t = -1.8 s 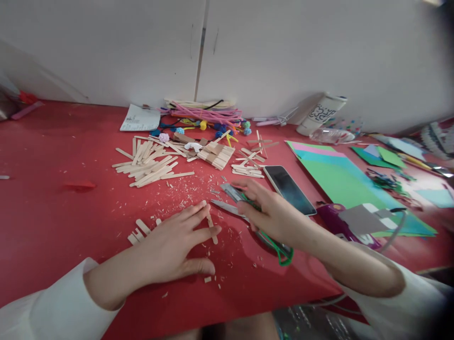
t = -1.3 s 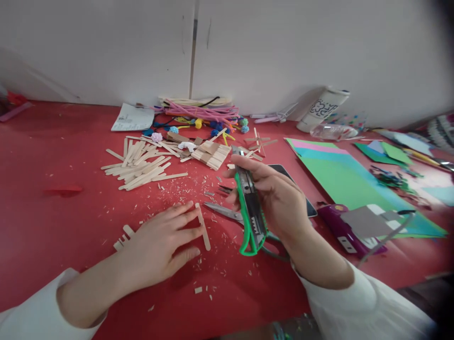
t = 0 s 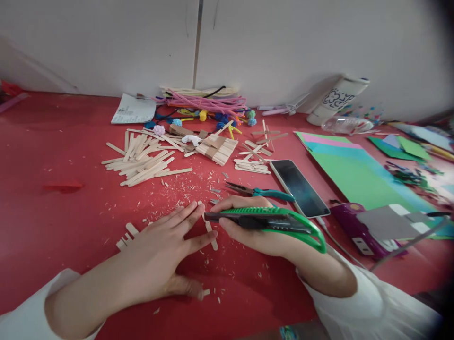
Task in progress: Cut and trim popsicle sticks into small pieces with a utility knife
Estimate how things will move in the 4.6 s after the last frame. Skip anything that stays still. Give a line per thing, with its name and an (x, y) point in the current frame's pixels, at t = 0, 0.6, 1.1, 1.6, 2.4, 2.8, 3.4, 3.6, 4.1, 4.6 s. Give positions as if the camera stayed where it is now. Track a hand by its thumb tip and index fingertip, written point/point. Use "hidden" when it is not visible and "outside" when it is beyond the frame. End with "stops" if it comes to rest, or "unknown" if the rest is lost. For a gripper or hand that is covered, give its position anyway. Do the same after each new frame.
green utility knife: (266, 220) (272, 228) (275, 235) (272, 241) (266, 253) (264, 203) (275, 240) (273, 240) (270, 256) (257, 299)
left hand: (203, 299)/(214, 234) (208, 300)/(216, 236) (205, 303)/(214, 237) (206, 304)/(211, 240) (202, 304)/(211, 241) (212, 310)/(217, 240) (209, 307)/(219, 244) (210, 307)/(218, 244) (209, 311)/(215, 245) (212, 315)/(212, 241)
right hand: (223, 218)/(214, 216) (224, 222)/(216, 224) (225, 222)/(215, 225) (225, 224)/(214, 228) (222, 231)/(213, 236) (225, 211)/(221, 212) (225, 223)/(217, 227) (225, 226)/(217, 230) (221, 229)/(212, 232) (220, 252)/(211, 253)

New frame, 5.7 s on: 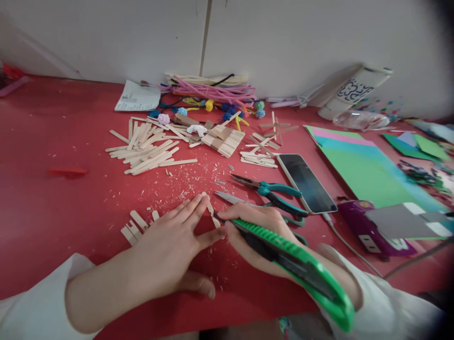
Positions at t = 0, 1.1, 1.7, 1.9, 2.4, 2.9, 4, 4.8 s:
green utility knife: (282, 255) (288, 225) (288, 225) (287, 225) (287, 236) (278, 244) (289, 233) (298, 195)
notched wooden popsicle stick: (214, 217) (214, 217) (214, 217) (214, 217) (214, 217) (214, 217) (214, 217) (205, 209)
left hand: (216, 298)/(216, 233) (215, 298)/(226, 225) (214, 296)/(226, 226) (215, 298)/(226, 226) (215, 298)/(224, 228) (209, 297)/(216, 236) (215, 300)/(227, 228) (201, 218)/(198, 212)
right hand: (231, 222)/(221, 223) (232, 215)/(224, 215) (233, 215)/(226, 216) (233, 214)/(227, 216) (232, 217)/(227, 221) (230, 228)/(222, 232) (234, 223)/(225, 220) (253, 187)/(252, 182)

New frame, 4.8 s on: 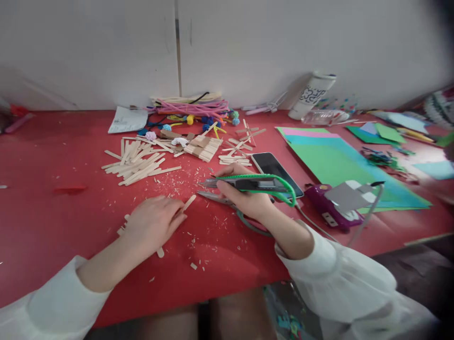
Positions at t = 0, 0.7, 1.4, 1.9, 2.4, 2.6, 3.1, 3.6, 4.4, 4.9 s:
green utility knife: (252, 184) (242, 186) (243, 199) (242, 210) (239, 227) (239, 227) (242, 192) (268, 226) (254, 252) (230, 222)
notched wooden popsicle stick: (186, 206) (193, 223) (194, 214) (196, 221) stops
left hand: (185, 215)/(184, 211) (188, 234)/(197, 203) (199, 232)/(197, 198) (200, 229)/(195, 196) (202, 227)/(196, 198) (202, 229)/(196, 199) (203, 232)/(196, 202) (205, 226)/(193, 195) (191, 261)/(195, 208) (182, 299)/(198, 230)
right hand: (219, 182)/(219, 179) (216, 189)/(213, 188) (214, 200)/(206, 197) (211, 205)/(201, 205) (207, 211)/(200, 210) (206, 212)/(199, 212) (212, 199)/(211, 197) (226, 212)/(217, 208) (257, 228)/(238, 218) (231, 226)/(207, 205)

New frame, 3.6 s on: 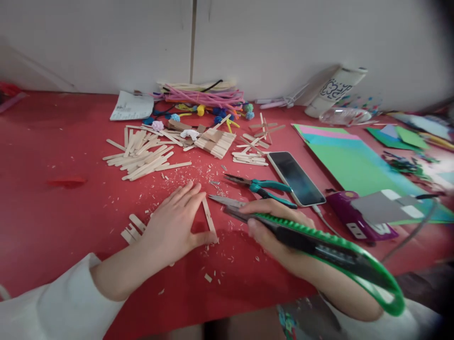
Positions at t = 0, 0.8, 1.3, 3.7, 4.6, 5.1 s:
green utility knife: (309, 244) (284, 270) (252, 230) (234, 229) (234, 233) (276, 259)
left hand: (221, 232)/(205, 194) (205, 272)/(207, 209) (194, 315)/(210, 234) outside/(220, 236) (208, 335)/(219, 234) (208, 334)/(218, 237)
right hand: (250, 220)/(240, 215) (290, 242)/(265, 229) (253, 236)/(224, 208) (250, 266)/(221, 248) (245, 240)/(217, 222) (235, 237)/(216, 226)

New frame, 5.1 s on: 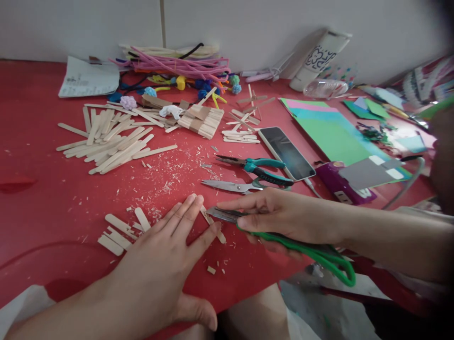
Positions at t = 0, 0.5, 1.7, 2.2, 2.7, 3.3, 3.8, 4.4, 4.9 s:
green utility knife: (284, 241) (270, 219) (232, 219) (236, 225) (238, 224) (254, 198) (219, 161) (223, 148) (223, 148)
notched wooden popsicle stick: (213, 225) (213, 225) (213, 225) (213, 225) (213, 225) (213, 225) (209, 217) (197, 204) (194, 167)
left hand: (217, 332)/(216, 226) (215, 329)/(217, 225) (220, 331)/(219, 227) (212, 327)/(217, 229) (210, 326)/(216, 228) (208, 266)/(202, 209) (187, 212)/(186, 214) (177, 205)/(185, 208) (194, 161)/(183, 176)
right hand: (237, 224)/(212, 215) (246, 226)/(220, 202) (245, 231)/(224, 230) (246, 231)/(214, 215) (248, 228)/(218, 212) (248, 205)/(225, 177) (209, 162)/(196, 148) (198, 201)/(196, 202) (201, 179)/(209, 197)

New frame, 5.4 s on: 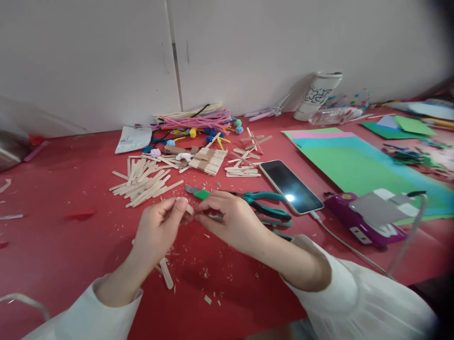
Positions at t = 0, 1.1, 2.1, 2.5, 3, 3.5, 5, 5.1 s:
notched wooden popsicle stick: (190, 210) (194, 205) (200, 207) (193, 203) (191, 203) (182, 188) (166, 173) (167, 171)
teal-handled pliers: (250, 198) (250, 198) (250, 198) (250, 198) (250, 198) (251, 198) (199, 212) (198, 214)
left hand: (189, 200)/(189, 218) (188, 201)/(190, 216) (200, 209)/(195, 225) (191, 198)/(191, 208) (197, 199)/(195, 210) (185, 196)/(184, 199) (163, 168)/(166, 177) (162, 171)/(167, 179)
right hand: (201, 216)/(196, 218) (206, 205)/(204, 210) (207, 212)/(214, 213) (208, 199)/(215, 205) (207, 206)/(206, 210) (251, 203)/(243, 194) (207, 241)/(192, 218) (207, 241)/(195, 221)

